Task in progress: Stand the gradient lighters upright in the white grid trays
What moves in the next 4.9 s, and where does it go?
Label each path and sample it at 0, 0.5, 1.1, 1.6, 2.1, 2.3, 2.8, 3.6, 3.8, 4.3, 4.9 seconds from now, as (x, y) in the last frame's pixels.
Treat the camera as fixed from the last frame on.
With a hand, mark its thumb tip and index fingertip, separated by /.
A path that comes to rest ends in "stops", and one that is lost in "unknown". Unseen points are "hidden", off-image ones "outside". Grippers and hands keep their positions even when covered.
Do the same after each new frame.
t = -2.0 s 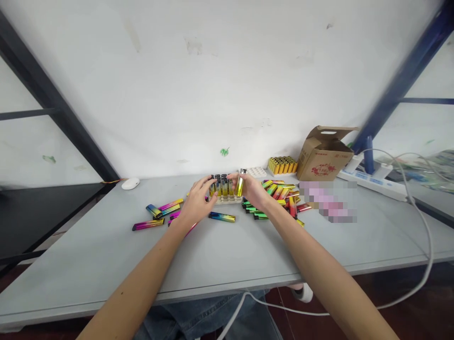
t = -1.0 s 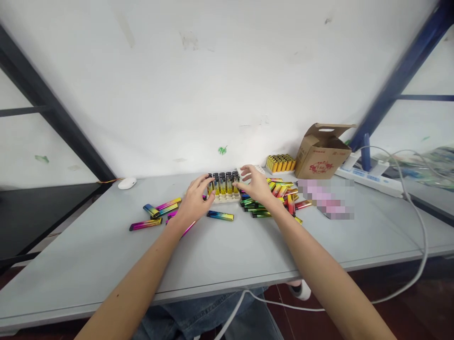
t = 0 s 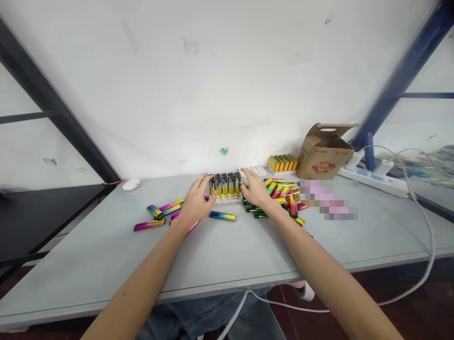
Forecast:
green-gold gradient lighter: hidden hidden hidden hidden hidden hidden hidden hidden (250, 186) (254, 172) (268, 173)
right hand: (244, 186)/(240, 171) (235, 192)/(238, 170) (234, 191)/(234, 170) (236, 189)/(238, 171) (238, 177)/(236, 172) (243, 173)/(236, 172) (258, 166)/(251, 165) (246, 188)/(249, 185) (245, 187)/(250, 190) (253, 173)/(253, 172) (275, 164)/(267, 163)

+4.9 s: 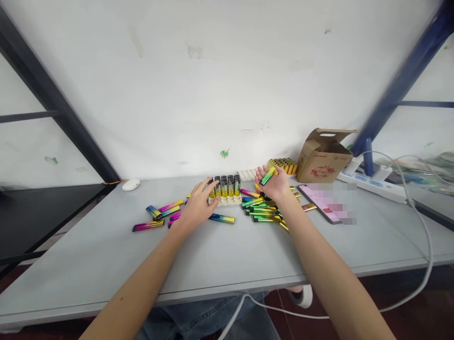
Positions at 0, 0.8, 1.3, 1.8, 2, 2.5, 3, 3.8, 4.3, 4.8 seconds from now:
green-gold gradient lighter: (268, 176) (255, 186) hidden hidden hidden hidden hidden hidden hidden hidden
right hand: (275, 167)/(267, 166) (253, 185)/(251, 181) (256, 188)/(252, 187) (262, 184)/(261, 183) (261, 186)/(260, 183) (267, 186)/(260, 180) unknown

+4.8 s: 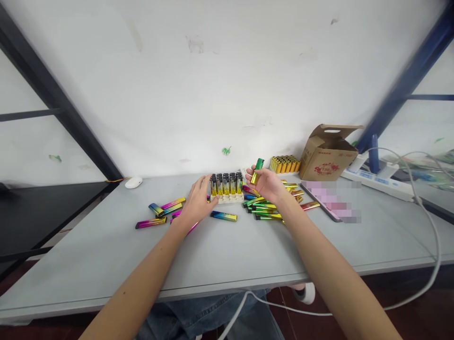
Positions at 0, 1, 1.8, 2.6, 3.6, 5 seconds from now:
green-gold gradient lighter: (257, 171) (254, 175) (248, 179) (235, 189) (210, 187) (209, 190)
left hand: (218, 195)/(213, 174) (219, 194)/(215, 176) (219, 194)/(215, 176) (219, 189)/(220, 179) (212, 190)/(210, 193) (213, 193)/(209, 188)
right hand: (253, 172)/(254, 168) (257, 162)/(254, 177) (247, 170)/(247, 179) (231, 177)/(227, 185) (251, 167)/(246, 170) (254, 200)/(252, 197)

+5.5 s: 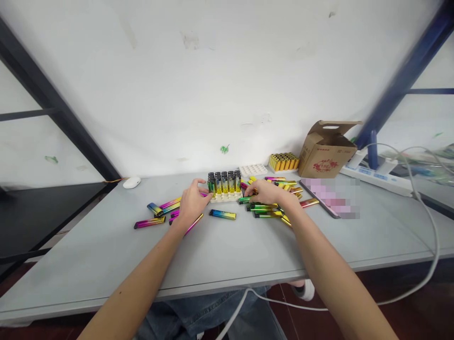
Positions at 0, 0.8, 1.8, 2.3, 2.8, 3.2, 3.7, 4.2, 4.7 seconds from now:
green-gold gradient lighter: (248, 198) (257, 170) (252, 176) (243, 180) (241, 181) (238, 181) (225, 184) (225, 176) (221, 188)
left hand: (211, 195)/(206, 184) (207, 183)/(207, 186) (235, 213)/(237, 211) (234, 213)/(235, 211) (234, 210)/(233, 209) (230, 196)/(230, 191) (227, 193)/(226, 193) (221, 188)/(217, 183) (218, 190)/(211, 177)
right hand: (251, 201)/(245, 200) (259, 166)/(256, 165) (254, 167)/(255, 175) (242, 173)/(243, 179) (240, 175)/(240, 182) (240, 170)/(234, 176) (227, 177)/(226, 186) (228, 178)/(227, 178) (225, 190)/(223, 193)

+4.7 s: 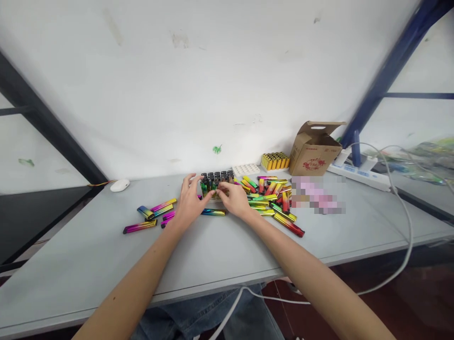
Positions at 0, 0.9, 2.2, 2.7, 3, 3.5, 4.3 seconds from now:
green-gold gradient lighter: hidden hidden (250, 203) (238, 185) (224, 184) (203, 184) (203, 192)
left hand: (212, 191)/(205, 178) (209, 191)/(208, 178) (211, 192)/(204, 176) (207, 187)/(206, 178) (227, 198)/(223, 189) (209, 185)/(214, 183) (201, 179)/(204, 193)
right hand: (218, 191)/(217, 194) (239, 180)/(232, 177) (248, 207)/(244, 198) (239, 179)/(234, 178) (226, 179)/(224, 177) (241, 171)/(237, 176) (237, 174)/(234, 180)

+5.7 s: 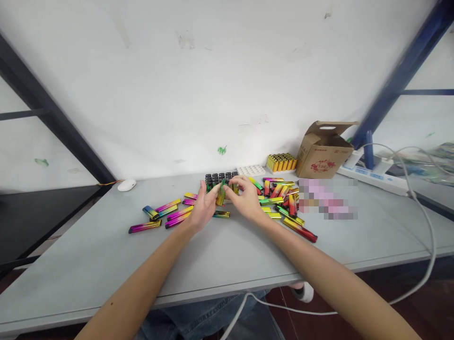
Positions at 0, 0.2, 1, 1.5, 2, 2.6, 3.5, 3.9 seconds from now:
green-gold gradient lighter: (221, 194) (235, 179) (225, 190) stops
green-gold gradient lighter: hidden hidden hidden hidden (253, 184) (252, 171) (244, 173) (248, 175)
left hand: (206, 177)/(229, 181) (203, 175)/(219, 177) (177, 173)/(212, 173) (177, 175)/(203, 172) (181, 175)/(208, 175) (187, 175)/(210, 175) (191, 177)/(210, 175) (193, 179)/(207, 173)
right hand: (226, 186)/(228, 186) (239, 173)/(238, 172) (229, 189)/(224, 182) (252, 179)/(253, 174) (256, 184)/(255, 180) (255, 170)/(258, 161) (244, 175)/(245, 168) (247, 167)/(242, 166)

